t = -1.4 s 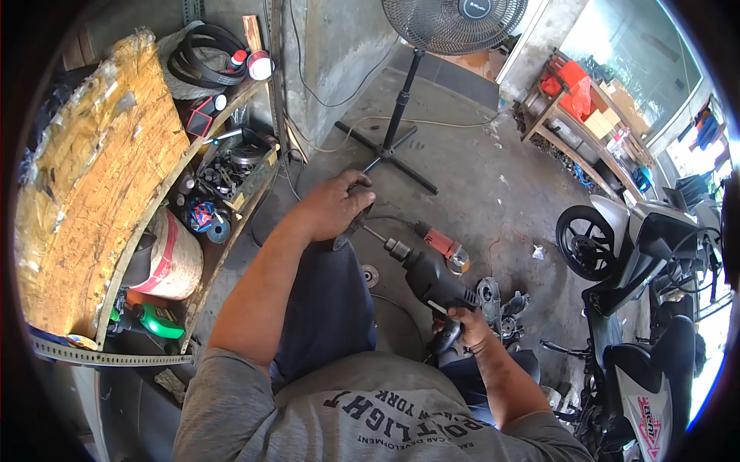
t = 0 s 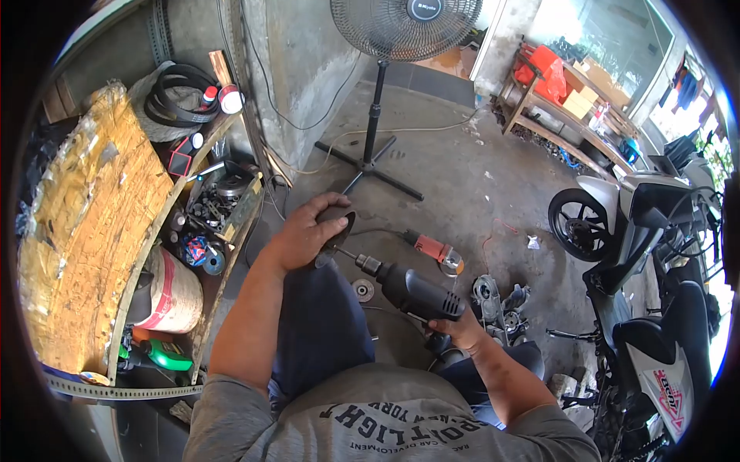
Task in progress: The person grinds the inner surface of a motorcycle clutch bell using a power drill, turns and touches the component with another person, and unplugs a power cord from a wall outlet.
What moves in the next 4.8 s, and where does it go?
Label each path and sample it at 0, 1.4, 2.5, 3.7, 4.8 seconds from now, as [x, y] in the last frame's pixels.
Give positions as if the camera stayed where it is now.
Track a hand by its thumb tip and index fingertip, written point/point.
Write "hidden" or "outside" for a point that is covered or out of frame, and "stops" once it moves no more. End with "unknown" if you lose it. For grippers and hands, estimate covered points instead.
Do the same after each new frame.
left hand: [341, 221]/[345, 206] [337, 210]/[342, 208] [338, 213]/[345, 209] [334, 211]/[343, 207] [331, 209]/[340, 205]

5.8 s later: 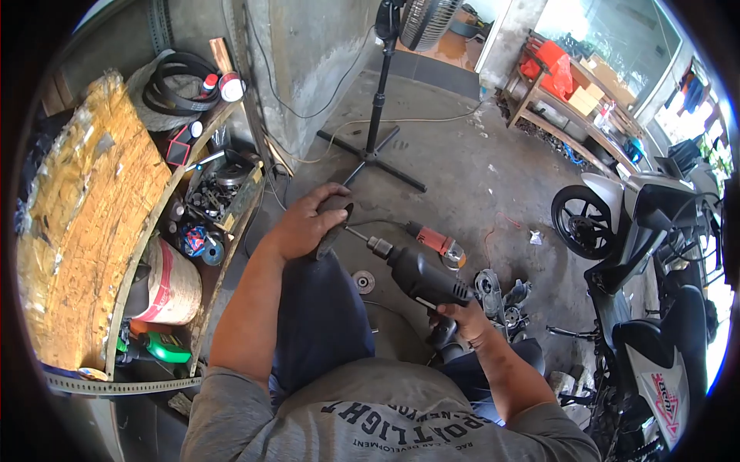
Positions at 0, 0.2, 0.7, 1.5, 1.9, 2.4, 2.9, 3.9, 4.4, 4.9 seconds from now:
black corded power drill: [421, 277] [411, 292] [415, 286] [421, 275] [417, 280] [418, 278] [421, 273] [420, 280] stops

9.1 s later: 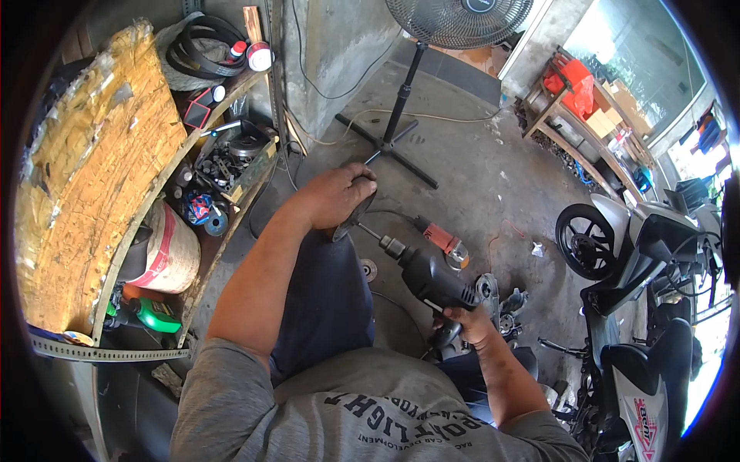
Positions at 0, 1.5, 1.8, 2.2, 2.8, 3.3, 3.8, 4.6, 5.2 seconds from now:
round metal clutch bell: [355, 211] [356, 213] [355, 217] [354, 213] [354, 213] [353, 213] [350, 209] [333, 206] [353, 176]
black corded power drill: [430, 281] [436, 269] [436, 270] [426, 281] [425, 278] [430, 277] [431, 272] [448, 272] [470, 256]
right hand: [450, 311]/[446, 290] [448, 307]/[444, 289] [449, 309]/[443, 292] [447, 310]/[440, 293] [443, 313]/[438, 293] [447, 312]/[442, 293] [444, 310]/[438, 293] [464, 313]/[457, 291] [466, 280]/[465, 278]

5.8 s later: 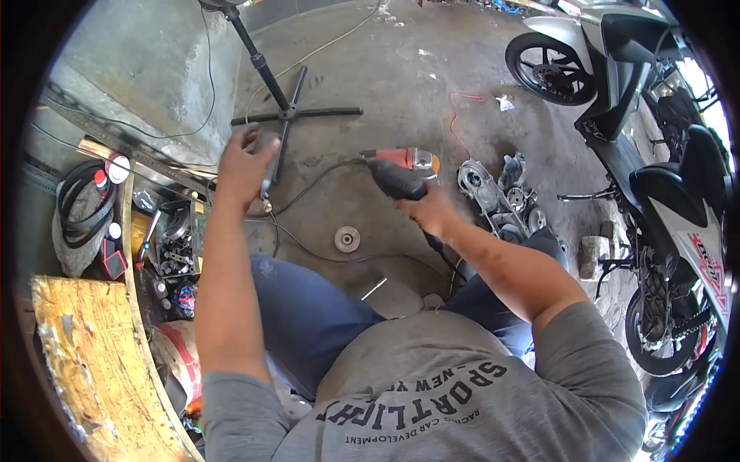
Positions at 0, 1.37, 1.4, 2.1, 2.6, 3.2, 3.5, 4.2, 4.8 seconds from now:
round metal clutch bell: [266, 165] [307, 181] [310, 185] [328, 184] [321, 179] [323, 183] [319, 182] [327, 177] [317, 182]
black corded power drill: [397, 181] [383, 228] stops
left hand: [275, 149]/[264, 132] [300, 165]/[296, 162] [305, 167]/[300, 164] [323, 171]/[319, 166] [318, 175]/[310, 165] [321, 173]/[313, 166] [332, 177]/[316, 172] stops
right hand: [402, 206]/[410, 190] [361, 181]/[335, 157] [363, 180]/[336, 156] [362, 247]/[339, 211] [331, 228]/[309, 210] [339, 230]/[322, 203] [367, 224]/[347, 185] [372, 240]/[359, 222] [362, 243]/[343, 215]

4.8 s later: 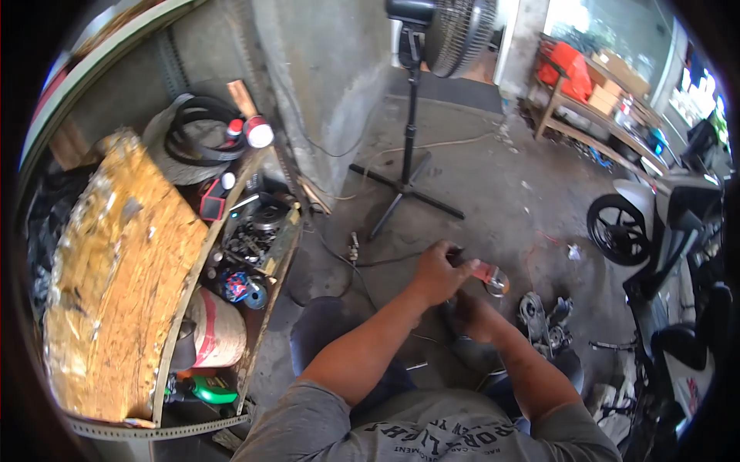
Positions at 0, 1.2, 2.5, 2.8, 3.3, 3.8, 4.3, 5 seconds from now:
round metal clutch bell: [456, 261] [464, 278] [473, 266] [494, 278] [488, 281] [477, 276] [476, 272] [469, 265]
left hand: [471, 264]/[456, 251] [464, 255]/[461, 257] [476, 270]/[469, 249] [493, 296]/[495, 272] [470, 258]/[475, 244] [475, 270]/[483, 259] [473, 282]/[481, 243] [464, 293]/[467, 228]
right hand: [455, 322]/[448, 295] [481, 300]/[476, 268] [488, 278]/[487, 262] [506, 284]/[487, 260] [476, 316]/[514, 250] [484, 303]/[527, 251] [471, 316]/[470, 275] [459, 341]/[453, 307]

